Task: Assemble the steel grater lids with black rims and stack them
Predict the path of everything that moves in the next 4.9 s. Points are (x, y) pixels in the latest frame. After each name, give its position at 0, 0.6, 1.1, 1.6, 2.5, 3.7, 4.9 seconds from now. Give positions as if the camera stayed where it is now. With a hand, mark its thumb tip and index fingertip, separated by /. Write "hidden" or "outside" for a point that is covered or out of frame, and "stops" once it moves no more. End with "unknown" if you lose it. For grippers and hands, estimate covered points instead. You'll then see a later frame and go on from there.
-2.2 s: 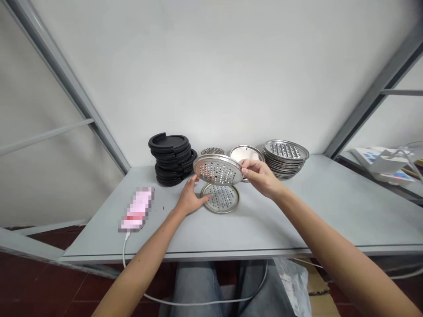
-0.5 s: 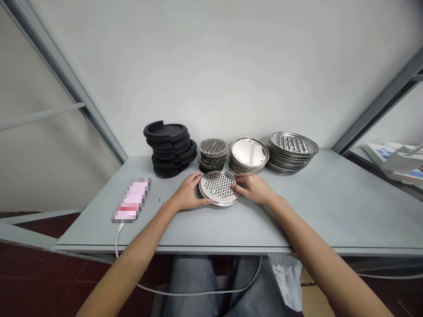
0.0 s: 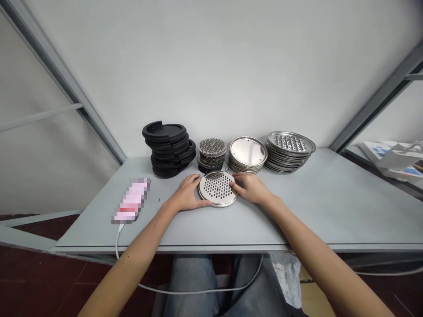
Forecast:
perforated steel grater lid: (218, 188) (216, 187) (217, 188) (217, 188) (215, 178) (215, 183) (218, 180)
left hand: (211, 205)/(206, 178) (210, 201)/(205, 175) (210, 199)/(206, 176) (218, 212)/(219, 191) (209, 187)/(206, 175) (213, 191)/(217, 178) (209, 190)/(216, 179)
right hand: (231, 183)/(232, 187) (230, 183)/(228, 178) (224, 193)/(220, 178) (224, 193)/(221, 177) (229, 183)/(223, 176) (225, 187)/(221, 181) (226, 187)/(224, 168)

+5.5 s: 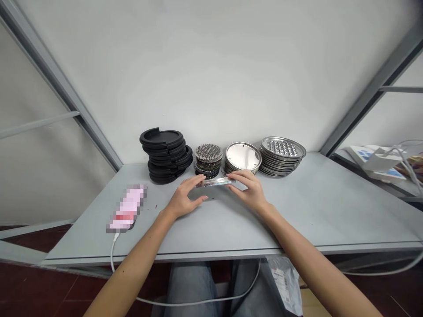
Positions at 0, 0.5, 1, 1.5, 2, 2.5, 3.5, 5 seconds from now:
perforated steel grater lid: (214, 180) (214, 185) (214, 185) (214, 186) (215, 187) (213, 184) (213, 185) (212, 194)
left hand: (206, 197)/(205, 177) (205, 196)/(211, 186) (210, 200)/(212, 183) (206, 196)/(210, 185) (208, 196)/(212, 185) (203, 190)/(205, 182) (205, 197)/(207, 185) (209, 201)/(204, 179)
right hand: (228, 184)/(226, 176) (226, 189)/(222, 177) (228, 186)/(223, 180) (227, 187)/(223, 181) (225, 190)/(221, 184) (226, 186)/(223, 178) (224, 192)/(222, 174) (220, 195)/(217, 181)

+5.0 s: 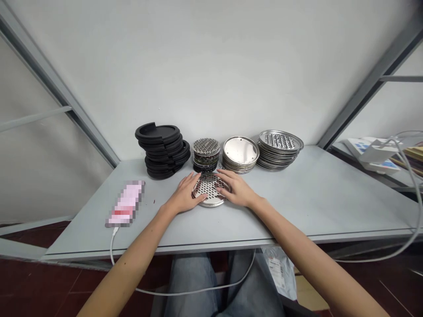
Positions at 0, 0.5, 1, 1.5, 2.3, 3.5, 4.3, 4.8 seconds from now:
left hand: (207, 195)/(202, 174) (207, 197)/(204, 176) (204, 201)/(200, 177) (205, 203)/(202, 176) (204, 199)/(203, 177) (206, 204)/(203, 178) (203, 197)/(202, 179) (204, 197)/(207, 179)
right hand: (218, 189)/(214, 176) (216, 193)/(212, 178) (218, 186)/(217, 183) (217, 185)/(214, 180) (218, 183)/(217, 179) (216, 190)/(215, 176) (220, 186)/(216, 178) (226, 178)/(224, 175)

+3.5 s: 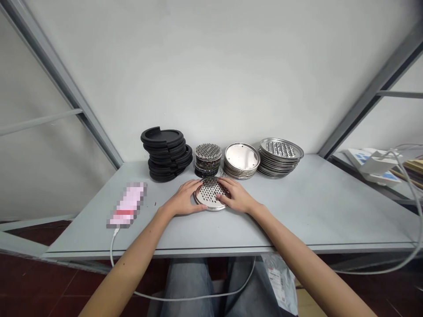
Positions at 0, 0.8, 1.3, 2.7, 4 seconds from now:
right hand: (217, 195)/(216, 181) (221, 191)/(216, 182) (227, 183)/(225, 180) (217, 202)/(214, 182) (215, 208)/(216, 180)

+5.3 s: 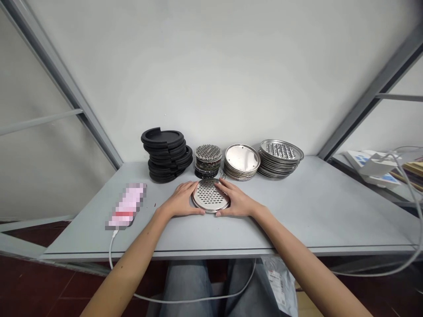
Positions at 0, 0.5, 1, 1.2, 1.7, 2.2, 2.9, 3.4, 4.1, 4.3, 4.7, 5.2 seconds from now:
perforated steel grater lid: (211, 195) (213, 194) (213, 193) (212, 193) (213, 193) (213, 194) (213, 194) (213, 193) (213, 193) (213, 193) (225, 194) (228, 196)
round black rim holder: (162, 138) (162, 138) (162, 138) (162, 138) (163, 137) (164, 138) (164, 138) (161, 138) (143, 139) (157, 152) (186, 193) (189, 204)
left hand: (205, 215)/(202, 182) (205, 212)/(202, 182) (201, 190)/(202, 181) (180, 152)/(181, 147) (171, 143)/(169, 142) (165, 145)/(168, 141) (165, 146)/(167, 138) (152, 146)/(156, 141) (141, 151)/(145, 138) (163, 178)/(171, 167) (185, 213)/(197, 206) (182, 226)/(189, 219)
right hand: (217, 218)/(215, 183) (219, 216)/(217, 182) (219, 202)/(218, 183) (220, 200)/(219, 183) (220, 198)/(218, 183) (220, 198)/(218, 183) (220, 197)/(218, 183) (220, 197)/(218, 183) (220, 197)/(218, 183) (220, 197)/(218, 183) (231, 194)/(230, 188) (233, 194)/(231, 182)

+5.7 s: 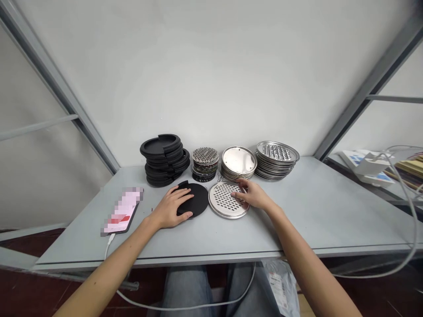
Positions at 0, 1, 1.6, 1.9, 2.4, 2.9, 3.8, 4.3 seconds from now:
perforated steel grater lid: (229, 199) (216, 195) (209, 201) (208, 201) (206, 200) stops
round black rim holder: (189, 200) (190, 200) (193, 205) (195, 205) (199, 203) (202, 202) stops
left hand: (191, 214)/(195, 197) (195, 211)/(192, 184) (197, 222)/(199, 192) (197, 222)/(198, 190) (197, 224)/(196, 187) (204, 220)/(201, 187) (197, 218)/(194, 184) (195, 217)/(191, 182)
right hand: (231, 193)/(234, 184) (225, 184)/(226, 179) (219, 191)/(220, 185) (220, 212)/(216, 187) (218, 218)/(214, 187) (216, 217)/(213, 186) (218, 214)/(213, 186) (219, 216)/(216, 182)

